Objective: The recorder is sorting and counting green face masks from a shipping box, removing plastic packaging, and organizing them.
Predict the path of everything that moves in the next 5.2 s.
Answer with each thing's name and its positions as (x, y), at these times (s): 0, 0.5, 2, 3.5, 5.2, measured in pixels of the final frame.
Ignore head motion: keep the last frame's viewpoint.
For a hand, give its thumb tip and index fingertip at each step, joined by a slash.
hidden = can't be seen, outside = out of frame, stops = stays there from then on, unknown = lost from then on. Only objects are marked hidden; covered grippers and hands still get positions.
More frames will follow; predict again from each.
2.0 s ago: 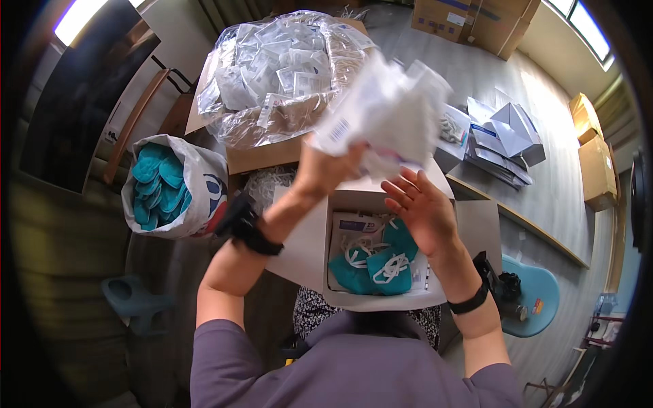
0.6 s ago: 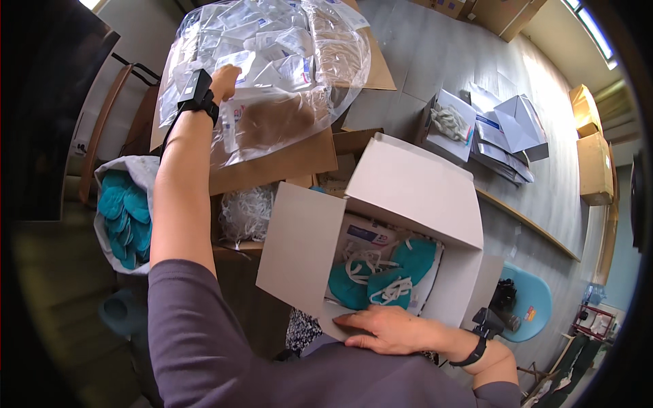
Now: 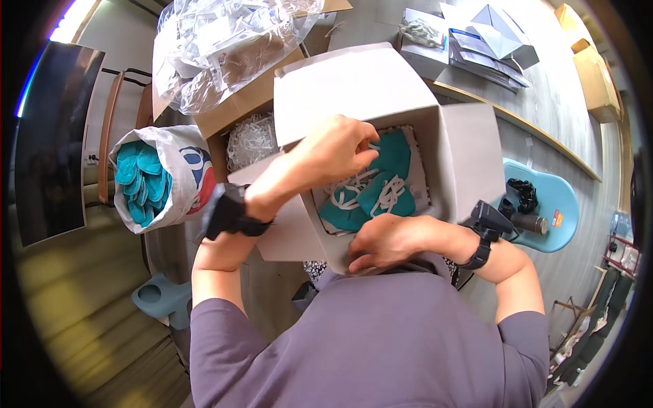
white cardboard box: (372, 173) (374, 173) (366, 157) stops
printed plastic mask pouch: (333, 152) (314, 157) (391, 147) (418, 182) (392, 162)
left hand: (373, 153)/(371, 141) (345, 158)/(347, 147) (371, 170)/(380, 141) (371, 214)/(380, 207) (344, 133)/(354, 144)
right hand: (353, 267)/(360, 256) (349, 262)/(359, 251) (411, 159)/(411, 142) (459, 84)/(463, 90) (394, 220)/(388, 159)

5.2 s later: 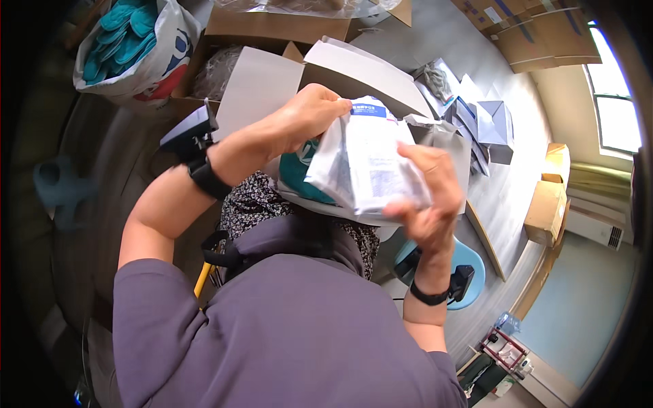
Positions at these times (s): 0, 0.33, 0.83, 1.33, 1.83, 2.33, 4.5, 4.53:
printed plastic mask pouch: (369, 158) (377, 151) (443, 161) (458, 168) (476, 171) (467, 173) (397, 236) (397, 237)
green face mask: hidden hidden (344, 130) (333, 113) (309, 103) (313, 108) hidden hidden
left hand: (352, 107)/(350, 122) (353, 104)/(348, 128) (334, 121)/(333, 119) (334, 139)/(342, 130) (341, 126)/(335, 125) (354, 121)/(344, 123) (378, 174)/(383, 149) (377, 174)/(382, 150)
right hand: (378, 201)/(406, 146) (415, 187)/(411, 162) (478, 188)/(476, 178) (490, 200)/(486, 186) (504, 211)/(501, 195) (497, 209)/(494, 193) (399, 176)/(410, 161) (396, 174)/(405, 161)

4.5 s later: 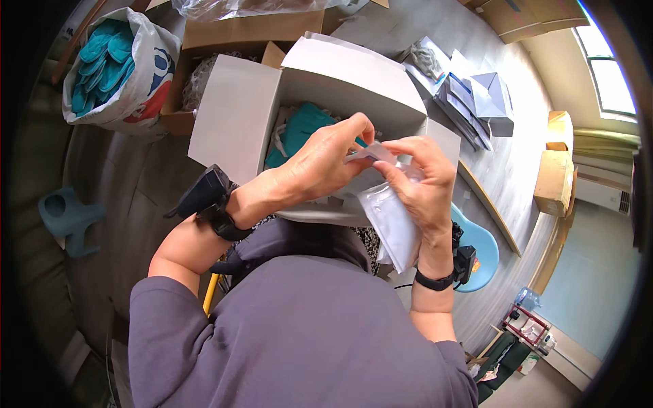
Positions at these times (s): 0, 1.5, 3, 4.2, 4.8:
printed plastic mask pouch: (393, 224) (434, 188) (431, 181) (428, 225) (444, 225)
printed plastic mask pouch: (365, 173) (354, 161) (355, 161) (397, 137) (437, 132)
green face mask: hidden (296, 136) (337, 153) (384, 144) (398, 137)
left hand: (366, 162)/(367, 137) (410, 164)/(416, 153) (372, 189)/(385, 178) (352, 90)/(354, 106) (394, 113)/(391, 124)
right hand: (384, 159)/(391, 144) (442, 101)/(439, 119) (445, 102)/(440, 116) (468, 172)/(473, 169) (484, 162)/(475, 167)

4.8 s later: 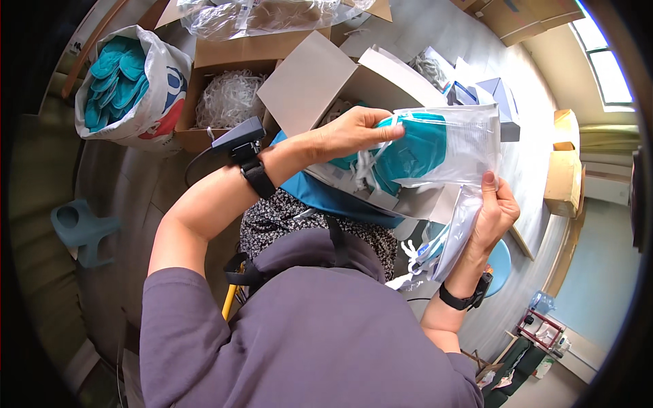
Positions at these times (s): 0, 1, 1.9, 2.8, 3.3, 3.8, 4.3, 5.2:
white cardboard box: (372, 138) (372, 138) (372, 138) (363, 127) (365, 126) (362, 125) (361, 118) (361, 115)
printed plastic mask pouch: (454, 235) (448, 207) (388, 81) (279, 0) hidden hidden hidden hidden
printed plastic mask pouch: (444, 146) (393, 89) (434, 51) outside hidden hidden hidden hidden
green face mask: (408, 151) (352, 178) stops
left hand: (403, 130)/(401, 140) (408, 180)/(401, 118) (384, 86)/(400, 71) (268, 16)/(256, 20) (242, 18)/(242, 19) (226, 2)/(224, 3) (248, 21)/(243, 19) (246, 4)/outside
right hand: (490, 172)/(482, 177) (468, 115)/(452, 125) (429, 117)/(410, 107) (344, 180)/(350, 174) (338, 184)/(345, 186) (335, 194)/(342, 194) (334, 188)/(339, 186) (345, 188)/(347, 186)

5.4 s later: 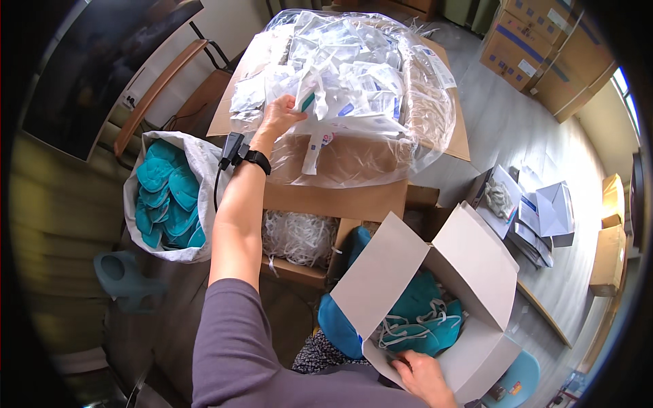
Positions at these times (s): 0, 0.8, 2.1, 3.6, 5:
white cardboard box: (428, 306) (428, 304) (409, 371) (400, 350) (410, 363)
torn clear mask wrapper: (314, 94) (319, 84) (499, 289) hidden hidden
green face mask: (308, 101) (312, 79) (478, 262) (390, 353) (395, 359)
left hand: (304, 114)/(294, 108) (304, 89)/(291, 91) (474, 271)/(477, 262) (483, 225)/(470, 208) (405, 391)/(417, 365)
right hand: (400, 364)/(403, 360) (393, 362)/(400, 358) (540, 333)/(541, 325) (409, 389)/(415, 383) (393, 309)/(397, 303)

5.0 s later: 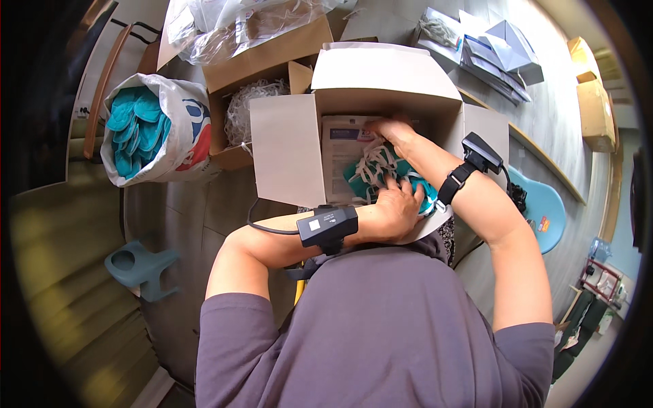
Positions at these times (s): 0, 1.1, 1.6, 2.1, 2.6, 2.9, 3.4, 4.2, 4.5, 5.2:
green face mask: (388, 178) (384, 170) (421, 187) (421, 187) (421, 187) (421, 187) (421, 187) (421, 187) hidden hidden
stack of packaged masks: (349, 148) (406, 113) (415, 131) (413, 158) (410, 165) (419, 131) (400, 153) (402, 156) (405, 163) (410, 157)
left hand: (418, 219)/(417, 183) (424, 195)/(431, 162) (407, 149)/(407, 123) (406, 159)/(413, 141) (417, 141)/(409, 140) (428, 127)/(428, 123) (395, 131)/(388, 127) (404, 121)/(400, 121) (411, 184)/(427, 177) (399, 133)/(397, 123)
right hand: (363, 127)/(367, 125) (457, 132)/(457, 122) (442, 145)/(438, 133) (437, 149)/(443, 124) (422, 131)/(428, 135) (419, 69)/(425, 79) (432, 92)/(427, 83) (404, 103)/(406, 110) (425, 75)/(428, 84) (429, 101)/(430, 106)

